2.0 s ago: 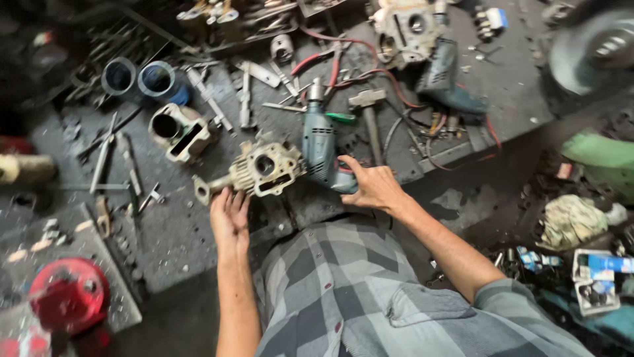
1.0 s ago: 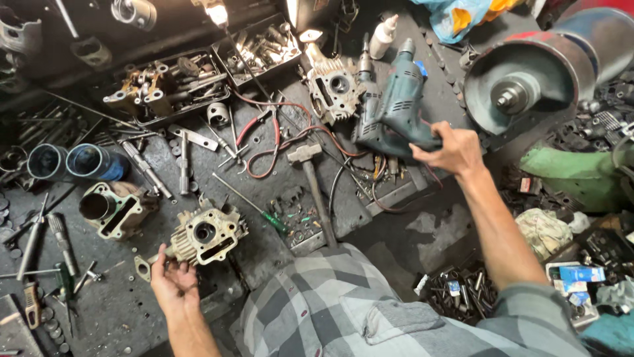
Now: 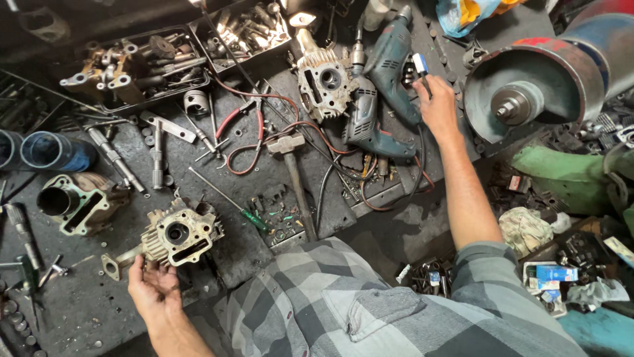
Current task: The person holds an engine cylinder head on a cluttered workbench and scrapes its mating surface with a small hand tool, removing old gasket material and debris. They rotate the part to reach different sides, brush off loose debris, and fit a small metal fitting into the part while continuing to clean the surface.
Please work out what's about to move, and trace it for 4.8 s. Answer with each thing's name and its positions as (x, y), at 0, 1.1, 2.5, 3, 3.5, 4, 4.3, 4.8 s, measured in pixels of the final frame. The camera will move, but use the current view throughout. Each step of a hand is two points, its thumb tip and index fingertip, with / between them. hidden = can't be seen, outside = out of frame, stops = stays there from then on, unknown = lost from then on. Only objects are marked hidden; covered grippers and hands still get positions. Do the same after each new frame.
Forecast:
small flat metal scraper: (426, 86) (436, 85) hidden (273, 125) (248, 32) (235, 160) (228, 231) (200, 219)
left hand: (137, 258)/(148, 247) (147, 259)/(155, 247) (145, 272)/(149, 259) (140, 290)/(142, 271) (139, 299)/(138, 280) (137, 302)/(139, 285) (114, 283)/(111, 269) (122, 279)/(112, 265)
right hand: (414, 83)/(419, 80) (429, 91)/(429, 85) (266, 132)/(259, 117) (279, 131)/(272, 128) (243, 50)/(241, 37) (262, 129)/(268, 122) (232, 235)/(230, 225) (204, 226)/(198, 222)

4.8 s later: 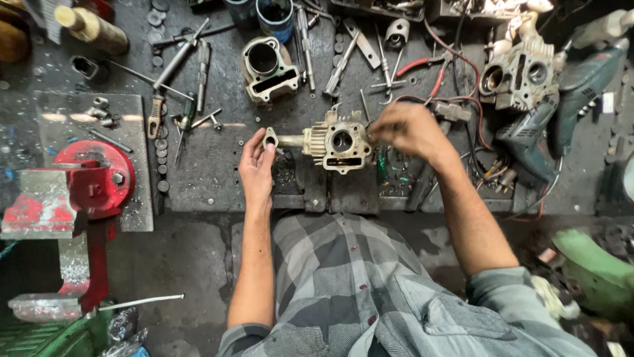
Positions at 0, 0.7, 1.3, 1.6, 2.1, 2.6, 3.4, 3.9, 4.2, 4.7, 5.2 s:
cylinder head with intake pipe: (341, 143) (340, 145) (341, 147) (341, 147) (341, 147) (341, 147) (342, 147) (341, 146) (331, 161) (333, 154) (337, 152)
long green-handled screwdriver: (373, 134) (373, 134) (373, 134) (367, 135) (355, 42) (367, 40) stops
small flat metal scraper: (373, 130) (380, 133) (387, 168) (388, 163) (389, 152) (390, 140) (373, 124) (361, 131) (369, 145) (355, 162) (355, 170)
left hand: (271, 146)/(263, 131) (275, 151)/(277, 130) (273, 177)/(254, 164) (301, 192)/(286, 182) (287, 177)/(276, 166) (277, 168)/(259, 156) (282, 148)/(264, 128) (277, 142)/(261, 123) (304, 199)/(295, 179) (334, 187)/(317, 172) (343, 183)/(315, 166)
right hand: (373, 138)/(370, 132) (389, 141)/(388, 130) (392, 171)/(388, 157) (377, 169)/(387, 153) (405, 69)/(427, 39) (395, 148)/(398, 133) (374, 132)/(371, 126) (363, 133)/(362, 128) (373, 147)/(376, 135) (360, 158)/(360, 149) (360, 165)/(362, 155)

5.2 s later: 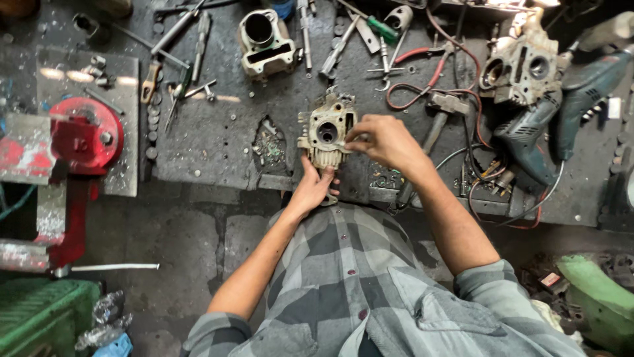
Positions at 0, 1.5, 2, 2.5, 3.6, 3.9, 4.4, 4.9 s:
cylinder head with intake pipe: (329, 132) (348, 138) (355, 140) (350, 140) stops
small flat metal scraper: (343, 146) (358, 152) (381, 145) (376, 147) (374, 143) (392, 120) (362, 155) (366, 146)
left hand: (333, 165)/(308, 147) (346, 104)/(347, 93) (350, 102)/(354, 96) (342, 101)/(349, 96) (323, 105)/(314, 84) (303, 131)/(300, 121) (326, 115)/(332, 103) (325, 116)/(331, 103)
right hand: (348, 140)/(351, 131) (362, 158)/(360, 149) (384, 148)/(387, 142) (377, 151)/(377, 145) (375, 147)/(374, 140) (395, 128)/(398, 118) (364, 160)/(360, 152) (365, 153)/(364, 146)

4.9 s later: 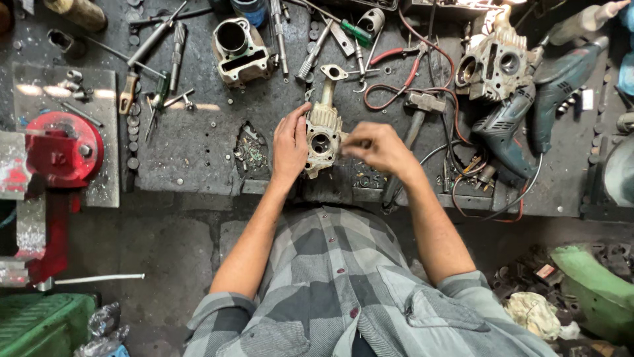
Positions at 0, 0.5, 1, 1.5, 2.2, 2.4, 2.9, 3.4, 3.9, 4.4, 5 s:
cylinder head with intake pipe: (321, 141) (321, 141) (321, 141) (321, 141) (321, 141) (320, 142) (320, 141) (321, 141) (315, 140) (310, 149) (320, 154)
small flat metal scraper: (344, 146) (342, 143) (341, 127) (340, 161) (347, 154) (349, 147) (343, 157) (344, 145) (353, 142) (341, 145) (347, 147)
left hand: (301, 118)/(307, 105) (302, 117)/(307, 105) (303, 117)/(307, 105) (303, 117)/(307, 106) (302, 118)/(307, 108) (302, 119)/(307, 108) (301, 118)/(307, 107) (302, 117)/(308, 106) (295, 151)/(280, 140) (293, 175)/(279, 119) (323, 185)/(290, 162)
right hand: (343, 153)/(341, 146) (340, 151)/(340, 143) (341, 131)/(339, 127) (343, 169)/(339, 160) (349, 155)/(346, 150) (353, 149)/(351, 142) (347, 162)/(344, 154) (342, 148)/(343, 140) (355, 150)/(357, 141) (348, 154)/(347, 139) (355, 157)/(353, 148)

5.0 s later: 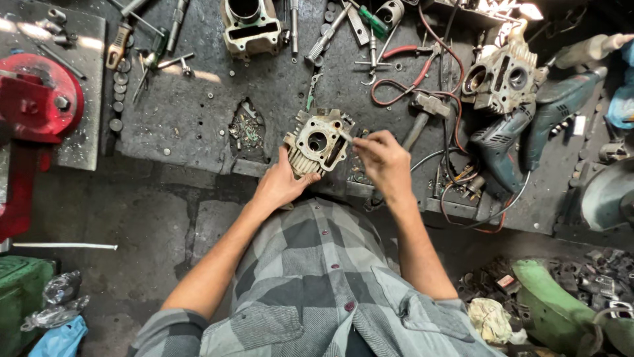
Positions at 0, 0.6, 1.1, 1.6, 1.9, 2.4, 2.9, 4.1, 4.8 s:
small flat metal scraper: (350, 139) (346, 136) (345, 143) (327, 165) (342, 140) (351, 142) (350, 139) (343, 140) (345, 123)
left hand: (318, 175)/(286, 147) (320, 175)/(285, 147) (318, 175)/(288, 148) (317, 176)/(283, 144) (317, 175)/(281, 144) (316, 175)/(284, 146) (288, 169)/(270, 111) (324, 166)/(287, 112) (319, 172)/(288, 110)
right hand: (356, 150)/(355, 141) (351, 145)/(350, 138) (346, 155)/(347, 146) (335, 172)/(335, 162) (350, 147)/(354, 141) (353, 145)/(352, 137) (356, 147)/(359, 139) (350, 143)/(359, 136) (353, 128)/(362, 118)

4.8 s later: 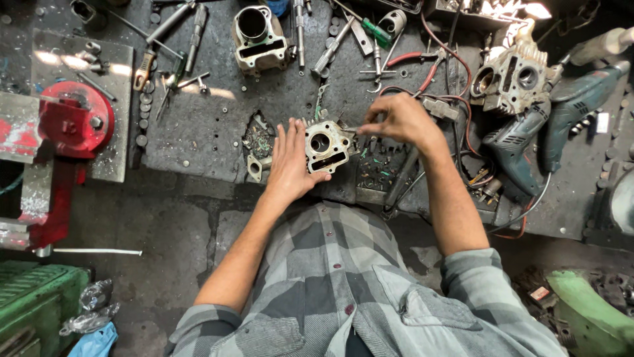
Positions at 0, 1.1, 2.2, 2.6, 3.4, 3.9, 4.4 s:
small flat metal scraper: (352, 130) (344, 178) (358, 156) (356, 156) (373, 136) (343, 156) (343, 144)
left hand: (328, 178)/(296, 120) (338, 185)/(312, 130) (341, 189)/(310, 128) (341, 190)/(310, 128) (342, 189)/(311, 128) (290, 163)/(310, 109) (310, 168)/(298, 113)
right hand: (360, 135)/(368, 124) (349, 183)/(356, 178) (361, 156)/(367, 150) (360, 157)/(366, 151) (378, 143)/(384, 137) (348, 162)/(349, 151) (348, 147)/(349, 139)

